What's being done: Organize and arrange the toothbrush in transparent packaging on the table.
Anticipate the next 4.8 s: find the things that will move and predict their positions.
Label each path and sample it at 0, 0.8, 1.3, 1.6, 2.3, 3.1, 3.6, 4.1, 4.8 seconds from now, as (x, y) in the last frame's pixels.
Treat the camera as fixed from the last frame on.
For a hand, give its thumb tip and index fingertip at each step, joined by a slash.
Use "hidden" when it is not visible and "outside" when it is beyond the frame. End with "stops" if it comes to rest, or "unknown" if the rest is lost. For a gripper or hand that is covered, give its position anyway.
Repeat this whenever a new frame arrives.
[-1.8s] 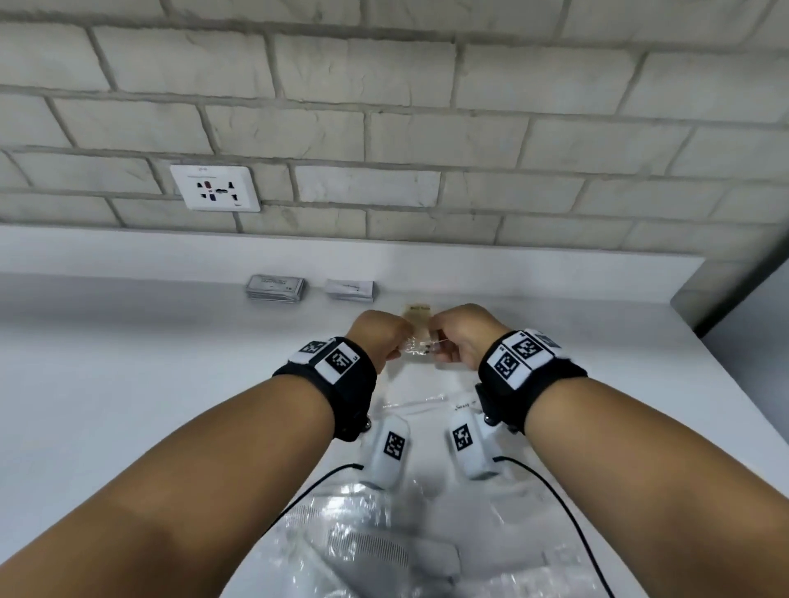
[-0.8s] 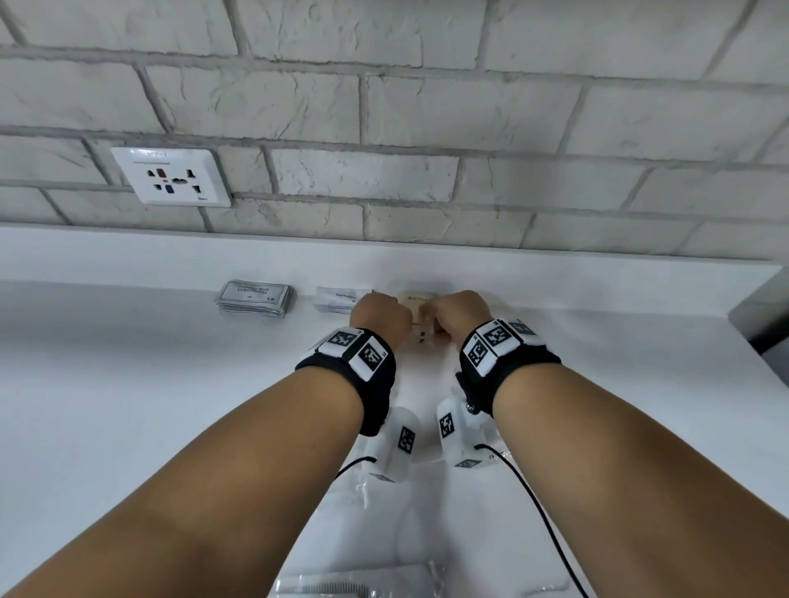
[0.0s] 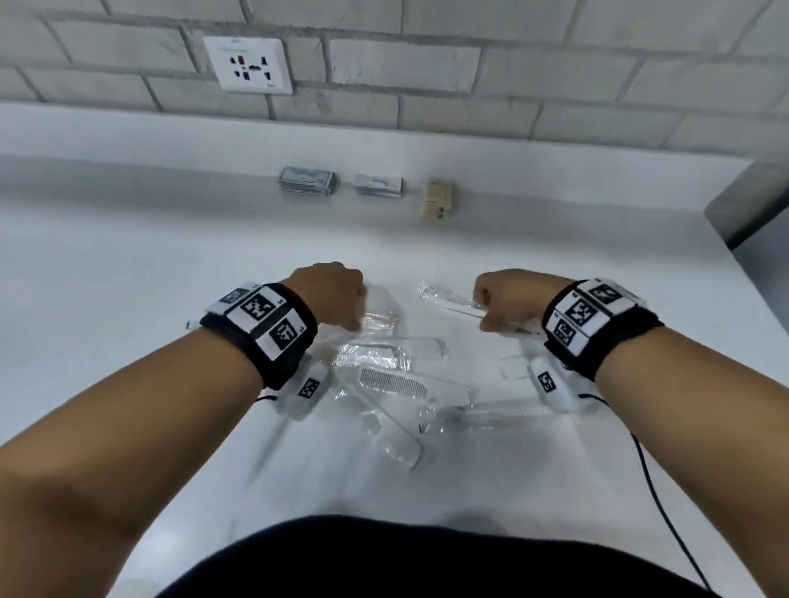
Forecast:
wrapped white toothbrush: hidden hidden hidden hidden (501, 246) (510, 268) (514, 281) (500, 289) (521, 219)
wrapped white toothbrush: hidden hidden hidden hidden hidden (604, 284) (623, 301) hidden hidden
left hand: (361, 320)/(354, 304) (249, 337)/(232, 324) (244, 337)/(231, 324) (242, 344)/(231, 336) (543, 250)/(530, 267) (507, 218)/(502, 214) (511, 275)/(519, 275) (479, 277)/(475, 282) (513, 229)/(490, 214)
right hand: (484, 324)/(484, 310) (495, 409)/(502, 405) (441, 275)/(455, 283) (454, 317)/(441, 291) (528, 271)/(518, 259) (577, 233)/(593, 213) (599, 269)/(596, 255) (535, 282)/(537, 277) (557, 213)/(557, 218)

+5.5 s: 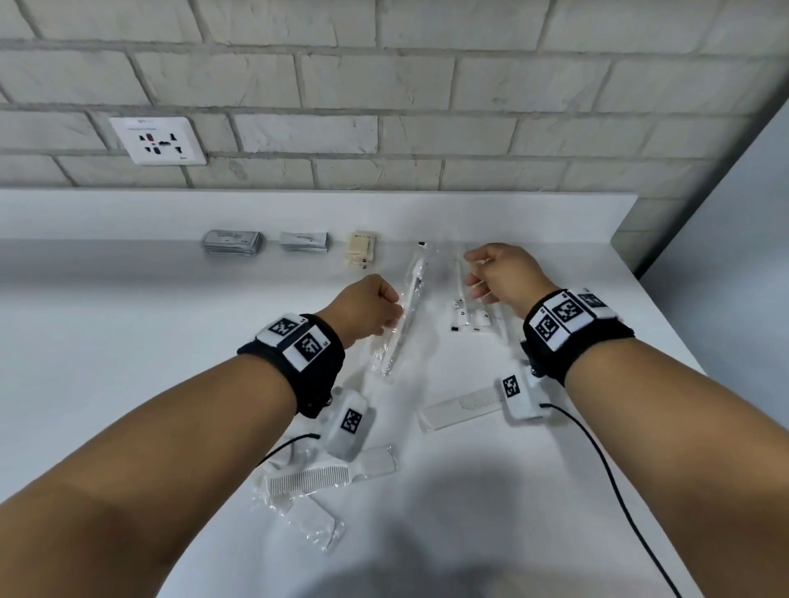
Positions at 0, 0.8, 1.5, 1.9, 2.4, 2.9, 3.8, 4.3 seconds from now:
wrapped white toothbrush: (403, 311) (389, 316) (403, 312) (404, 275) stops
wrapped white toothbrush: (460, 296) (443, 233) (427, 313) (420, 280) (423, 274) (422, 267) stops
wrapped white toothbrush: (478, 316) (478, 316) (478, 316) (478, 316) (478, 316) (488, 269) (432, 254) (464, 289)
left hand: (399, 310)/(394, 301) (371, 324)/(380, 313) (395, 347)/(404, 304) (415, 316)/(409, 274) (416, 309)/(408, 275) (418, 303)/(414, 273) (377, 238)/(382, 241) (356, 238)/(360, 246)
right hand: (479, 270)/(465, 261) (443, 211)/(440, 211) (425, 344)/(423, 314) (420, 298)/(429, 253) (433, 300)/(417, 273) (485, 251)/(481, 256) (502, 281)/(506, 276) (543, 278)/(532, 283)

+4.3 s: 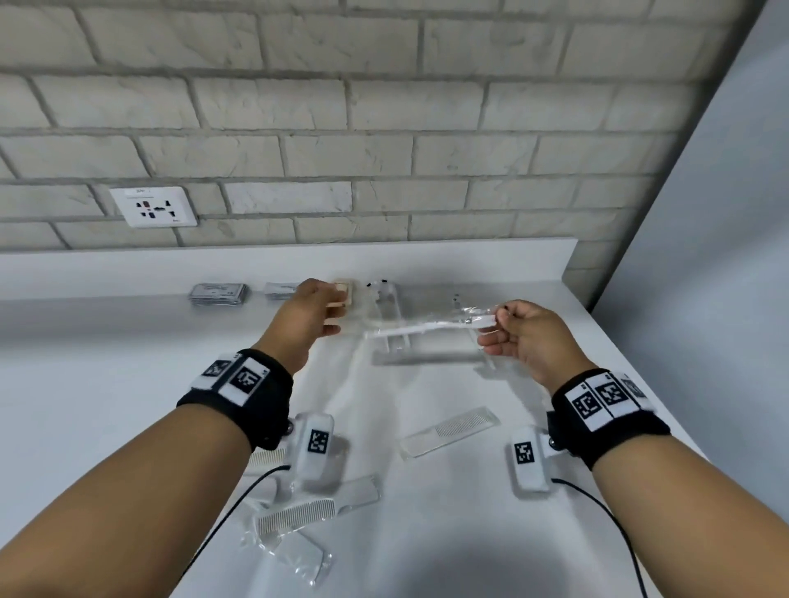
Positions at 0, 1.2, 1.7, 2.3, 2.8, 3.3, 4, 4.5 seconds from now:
wrapped white toothbrush: (432, 324) (418, 329) (416, 309) (409, 305) stops
wrapped white toothbrush: (478, 343) (478, 343) (472, 323) (466, 304) (442, 319) (431, 293) (441, 318) (424, 315)
left hand: (335, 284)/(339, 291) (411, 346)/(407, 313) (414, 347)/(406, 318) (429, 355)/(422, 332) (436, 361)/(426, 337) (405, 353)/(396, 328) (435, 347)/(423, 320) (419, 336)/(409, 313)
right hand: (499, 312)/(490, 316) (424, 359)/(434, 353) (433, 323)/(434, 330) (481, 332)/(476, 332) (445, 350)/(441, 328) (435, 329)/(440, 290) (449, 341)/(447, 319) (417, 323)/(427, 314)

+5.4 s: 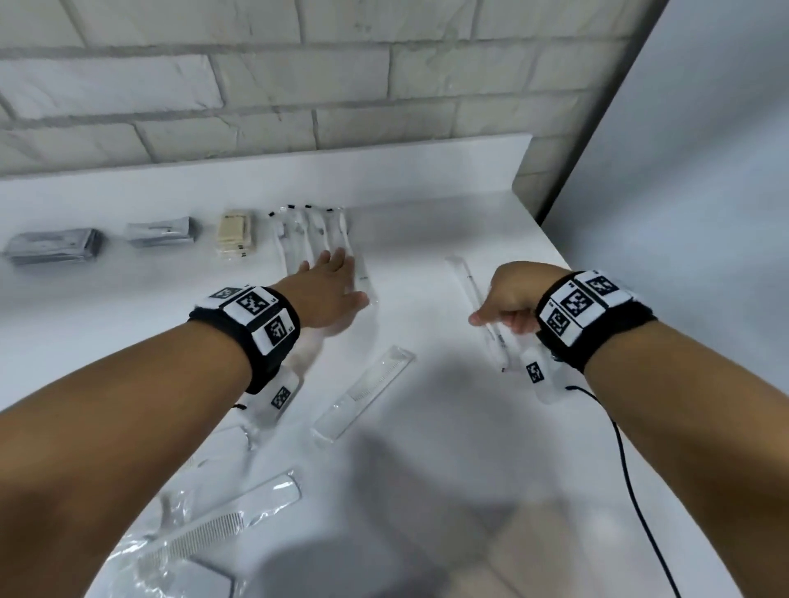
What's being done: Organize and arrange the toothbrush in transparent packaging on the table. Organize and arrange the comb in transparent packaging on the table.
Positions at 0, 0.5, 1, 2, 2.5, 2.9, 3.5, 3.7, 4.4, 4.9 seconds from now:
wrapped white toothbrush: (480, 311) (404, 266) (382, 259) (361, 253) stops
wrapped white comb: (364, 393) (364, 393) (364, 393) (364, 393) (364, 393) (355, 401) (320, 450) (224, 466) hidden hidden
wrapped white comb: (191, 580) (191, 580) (191, 580) (191, 580) (191, 580) (191, 580) (191, 580) (191, 580) (140, 560) (272, 485)
wrapped white comb: (222, 446) (222, 446) (222, 446) (222, 446) (222, 446) (211, 446) (147, 434) (136, 465) (134, 469) (204, 453)
wrapped white comb: hidden hidden hidden (135, 511) (135, 511) (135, 511) (135, 511) (124, 508) (71, 534) (169, 515)
left hand: (364, 296)/(347, 259) (360, 294)/(346, 253) (357, 295)/(346, 258) (312, 272)/(293, 241) (262, 305)/(258, 283) (199, 475)/(182, 424) (128, 470)/(121, 416) (109, 527)/(107, 462) (114, 525)/(71, 519) (215, 478)/(182, 483)
right hand: (471, 324)/(502, 322) (438, 260)/(396, 243) (377, 275)/(396, 261) (341, 275)/(345, 230) (392, 265)/(408, 253) (377, 425)/(370, 366) (362, 448)/(356, 444) (270, 494)/(241, 453) outside/(192, 539) (319, 520)/(329, 498)

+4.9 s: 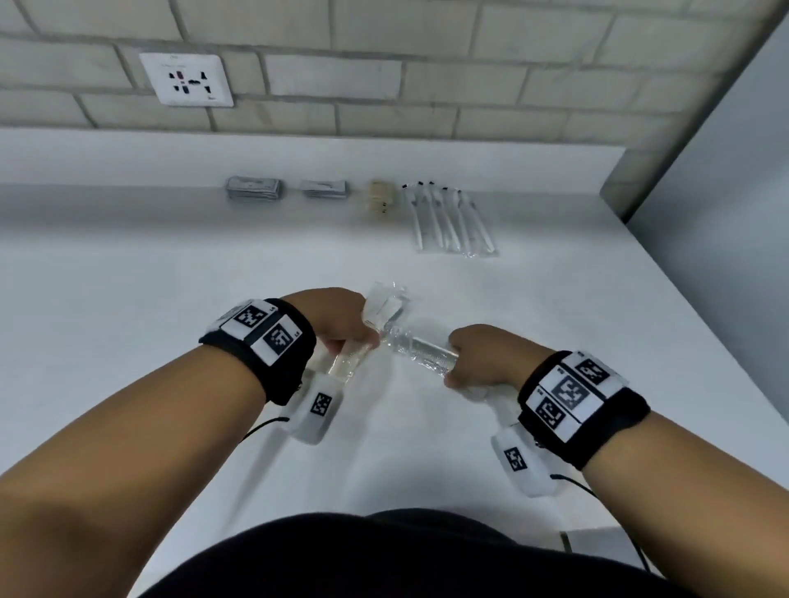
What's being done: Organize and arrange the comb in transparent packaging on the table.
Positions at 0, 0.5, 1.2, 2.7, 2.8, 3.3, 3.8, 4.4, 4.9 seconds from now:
wrapped white comb: (423, 350) (630, 284) (643, 259) stops
wrapped white comb: (374, 323) (577, 277) (610, 195) (572, 209) (571, 207) (570, 210) (586, 199) stops
wrapped white comb: (353, 355) (571, 297) hidden (579, 201) (578, 201) (586, 199) (597, 191) (615, 183) (615, 183)
left hand: (381, 340)/(358, 340) (555, 271)/(538, 273) (533, 215)/(533, 219) (527, 233)/(512, 219) (523, 234)/(508, 218) (525, 241)/(503, 221) (526, 239)/(504, 218) (525, 240)/(503, 219) (525, 240)/(504, 211)
right hand: (456, 378)/(462, 367) (603, 293)/(608, 291) (611, 205)/(611, 208) (541, 238)/(528, 230) (540, 239)/(529, 227) (540, 244)/(523, 224) (550, 228)/(535, 213) (583, 278)/(571, 266) (589, 217)/(577, 223)

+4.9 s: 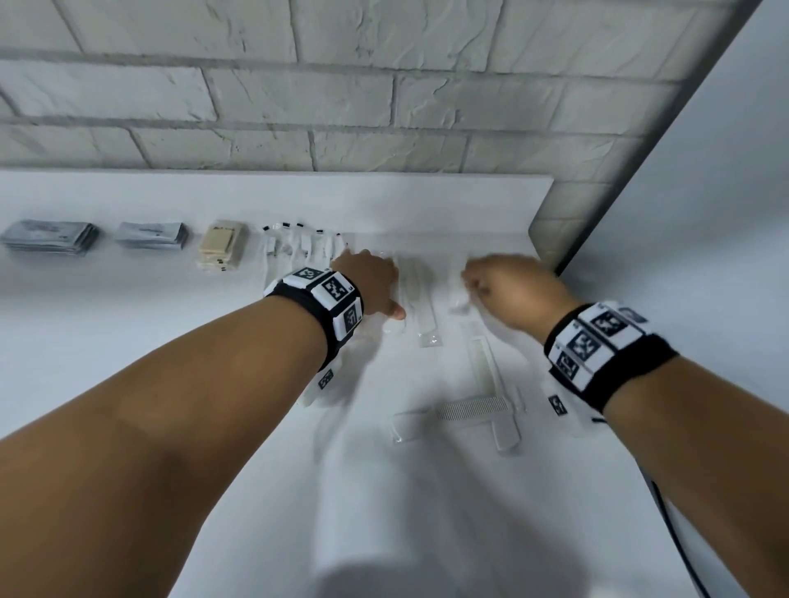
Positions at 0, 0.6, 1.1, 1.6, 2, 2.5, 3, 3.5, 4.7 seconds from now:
wrapped white comb: (464, 289) (452, 291) (445, 289) (450, 289) (450, 289) (450, 289) (450, 289) hidden hidden
wrapped white comb: (454, 414) (454, 414) (454, 414) (454, 414) (475, 409) (466, 381) (475, 376) (484, 272) (512, 281)
wrapped white comb: (494, 390) (494, 390) (494, 390) (494, 390) (517, 399) (526, 369) (495, 295) stops
left hand: (405, 311)/(390, 265) (435, 315)/(416, 286) (428, 308)/(414, 281) (405, 295)/(401, 274) (451, 428)/(442, 393) (433, 402)/(433, 390) (440, 366)/(436, 364) (472, 275)/(466, 278) (484, 288)/(466, 264)
right hand: (485, 286)/(472, 291) (454, 313)/(446, 284) (457, 312)/(444, 282) (488, 342)/(486, 307) (499, 376)/(494, 352) (516, 360)/(503, 317) (501, 326)/(494, 290) (498, 266)/(514, 241) (518, 287)/(508, 269)

